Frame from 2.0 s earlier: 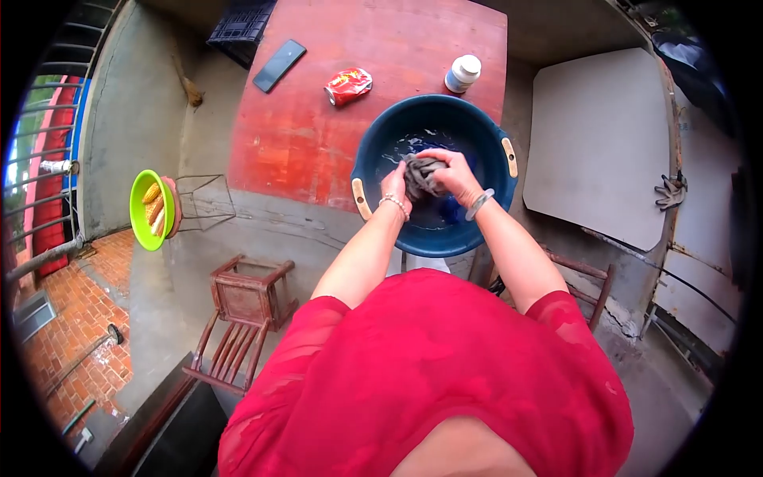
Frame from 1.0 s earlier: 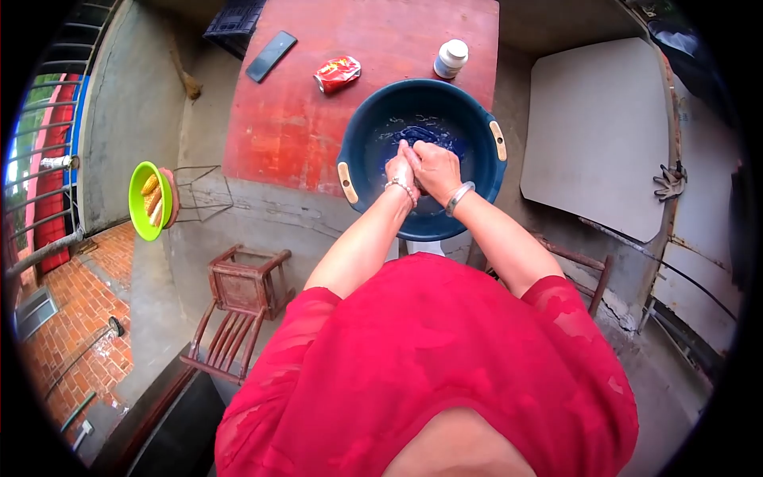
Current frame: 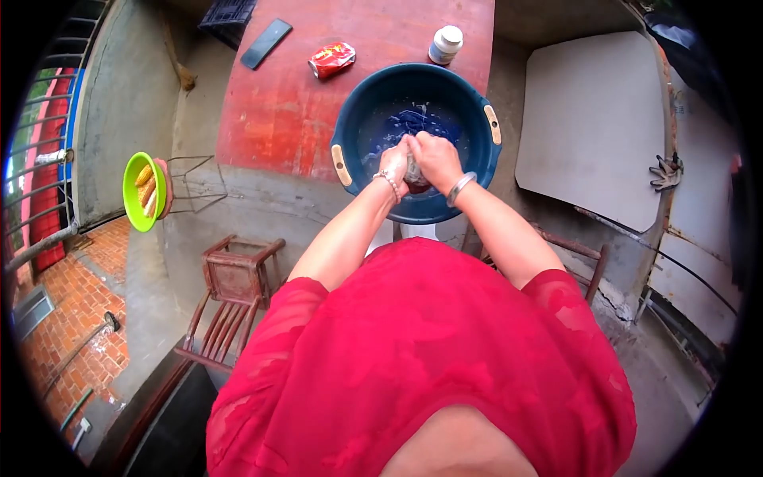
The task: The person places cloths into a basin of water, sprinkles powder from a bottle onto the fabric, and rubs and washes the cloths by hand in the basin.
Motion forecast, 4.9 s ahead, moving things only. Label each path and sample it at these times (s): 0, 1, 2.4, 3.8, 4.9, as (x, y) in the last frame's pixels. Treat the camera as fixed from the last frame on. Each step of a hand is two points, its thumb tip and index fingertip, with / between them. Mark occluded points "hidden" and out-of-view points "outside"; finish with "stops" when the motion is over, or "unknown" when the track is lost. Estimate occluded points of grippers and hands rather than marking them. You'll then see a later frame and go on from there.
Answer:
gray cloth: (414, 171) (426, 162) hidden (414, 146) (411, 137)
right hand: (409, 141)/(416, 147) (427, 139)/(426, 139) (395, 143)/(407, 151) (426, 131)/(417, 127) (409, 140)/(415, 151)

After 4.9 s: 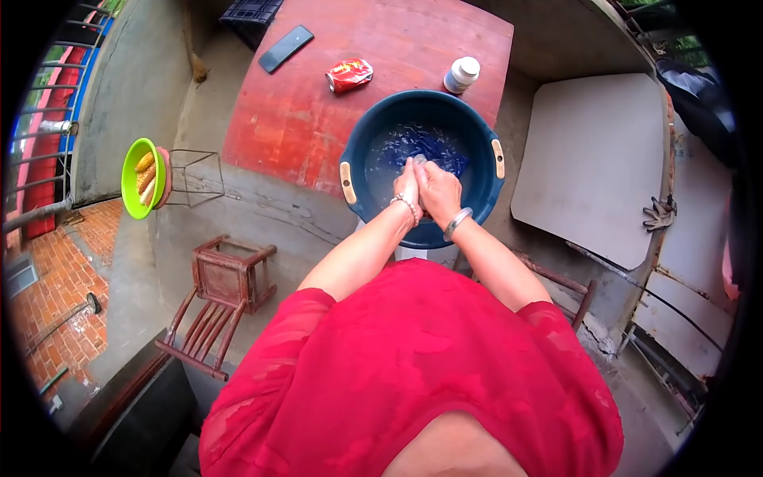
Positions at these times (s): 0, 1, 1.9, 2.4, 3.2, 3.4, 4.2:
gray cloth: (420, 163) (424, 169) (431, 169) (396, 164) (415, 157) (418, 159) (428, 169)
left hand: (407, 157)/(426, 172) (400, 185)/(394, 164) (424, 150)/(427, 151) (398, 143)/(412, 153) (407, 149)/(425, 159) (409, 154)/(424, 162) (430, 166)/(424, 173)
right hand: (419, 166)/(422, 177) (455, 159)/(457, 155) (446, 185)/(450, 169) (388, 189)/(385, 183) (412, 157)/(416, 163) (412, 159)/(418, 168) (437, 163)/(439, 171)

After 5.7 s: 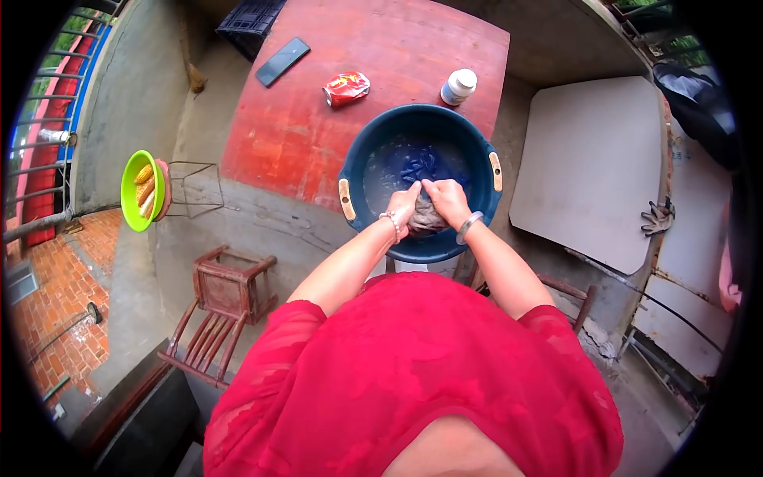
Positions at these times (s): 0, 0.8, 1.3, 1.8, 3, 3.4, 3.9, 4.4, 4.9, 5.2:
gray cloth: (424, 215) (409, 162) (410, 167) (402, 169) (406, 170) (405, 171) (419, 189) (404, 190) (405, 201) (422, 210)
left hand: (418, 181)/(426, 196) (401, 203)/(404, 170) (400, 192)/(408, 176) (425, 231)/(426, 224) (402, 169)/(418, 180) (408, 174)/(420, 181) (431, 200)/(434, 197) (396, 161)/(414, 169) (406, 171)/(423, 188) (410, 174)/(428, 180)
right hand: (422, 184)/(428, 196) (427, 195)/(439, 163) (428, 167)/(436, 145) (426, 180)/(433, 167) (398, 188)/(404, 197) (412, 182)/(417, 190) (427, 190)/(430, 182) (392, 217)/(390, 192) (398, 197)/(407, 198) (416, 179)/(423, 185)

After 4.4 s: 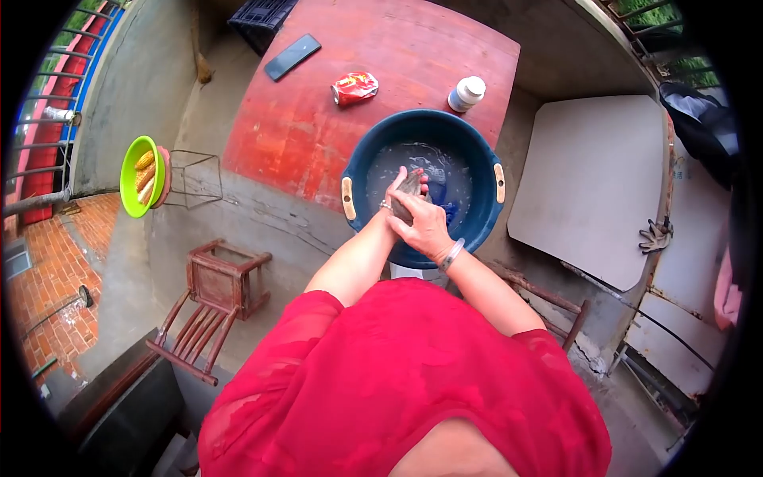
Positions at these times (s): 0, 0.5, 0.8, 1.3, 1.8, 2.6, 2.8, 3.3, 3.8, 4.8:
gray cloth: (407, 193) (407, 204) (422, 214) (423, 206) (424, 198) (421, 175) (420, 172) (426, 209) (434, 181) (422, 171)
left hand: (399, 164)/(417, 173) (409, 175)/(425, 192) (413, 178)/(431, 185) (407, 181)/(421, 191) (419, 195)/(423, 179) (411, 162)/(423, 176) (419, 172)/(430, 176) (424, 182)/(435, 194) (410, 177)/(408, 179) (404, 194)/(411, 174)
right hand: (393, 218)/(393, 194) (400, 199)/(409, 201) (419, 183)/(425, 189) (404, 195)/(410, 197) (429, 195)/(430, 188) (402, 186)/(406, 190) (415, 170)/(417, 182) (428, 178)/(430, 181) (454, 166)/(454, 154) (445, 187)/(439, 179)

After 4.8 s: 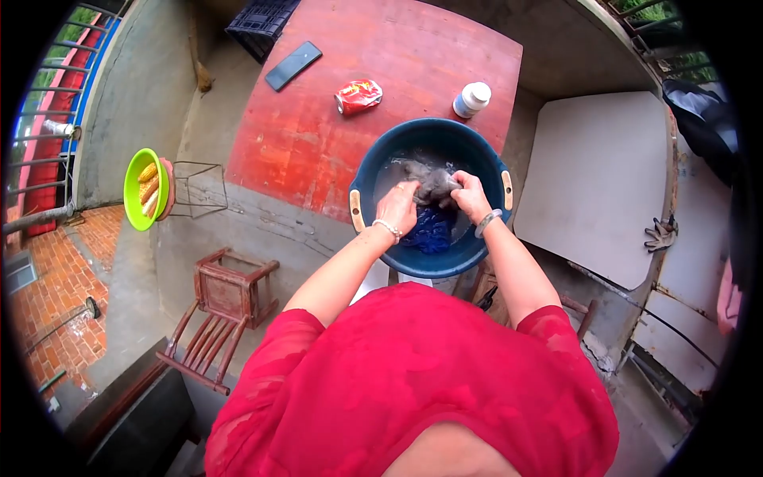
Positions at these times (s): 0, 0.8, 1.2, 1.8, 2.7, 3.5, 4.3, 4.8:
gray cloth: (429, 180) (412, 206) (419, 215) (430, 229) (433, 219) hidden (434, 220) (428, 225)
left hand: (412, 204)/(418, 184) (414, 184)/(428, 198) (413, 186)/(428, 199) (427, 188)/(437, 200) (420, 194)/(433, 200) (418, 190)/(432, 198) (435, 191)/(448, 200) (427, 194)/(445, 203)
right hand: (452, 195)/(446, 188) (400, 209)/(409, 210) (414, 202)/(420, 210) (430, 193)/(433, 200) (454, 223)/(449, 209) (412, 206)/(414, 192) (440, 188)/(438, 179) (435, 218)/(432, 188)

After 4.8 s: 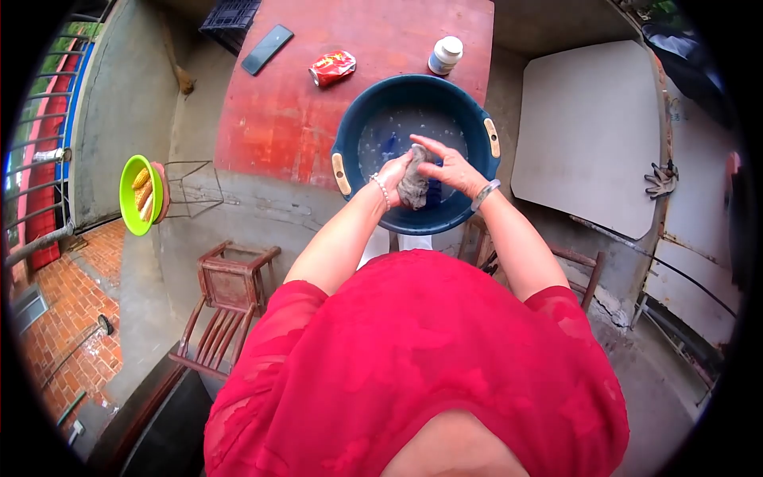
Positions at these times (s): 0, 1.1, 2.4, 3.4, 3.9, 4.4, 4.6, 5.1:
gray cloth: (414, 179) hidden hidden (423, 166) hidden hidden hidden (435, 165)
left hand: (410, 150)/(430, 158) (406, 150)/(418, 155) (418, 156)/(427, 161) (400, 151)/(403, 150) (390, 135)/(407, 154) (401, 142)/(418, 148) (401, 141)/(416, 148) (409, 178)/(405, 165)
right hand: (418, 168)/(412, 140) (386, 172)/(398, 175) (400, 166)/(412, 172) (437, 154)/(425, 155) (388, 156)/(389, 139) (403, 145)/(410, 157) (402, 144)/(409, 156) (464, 123)/(465, 140)

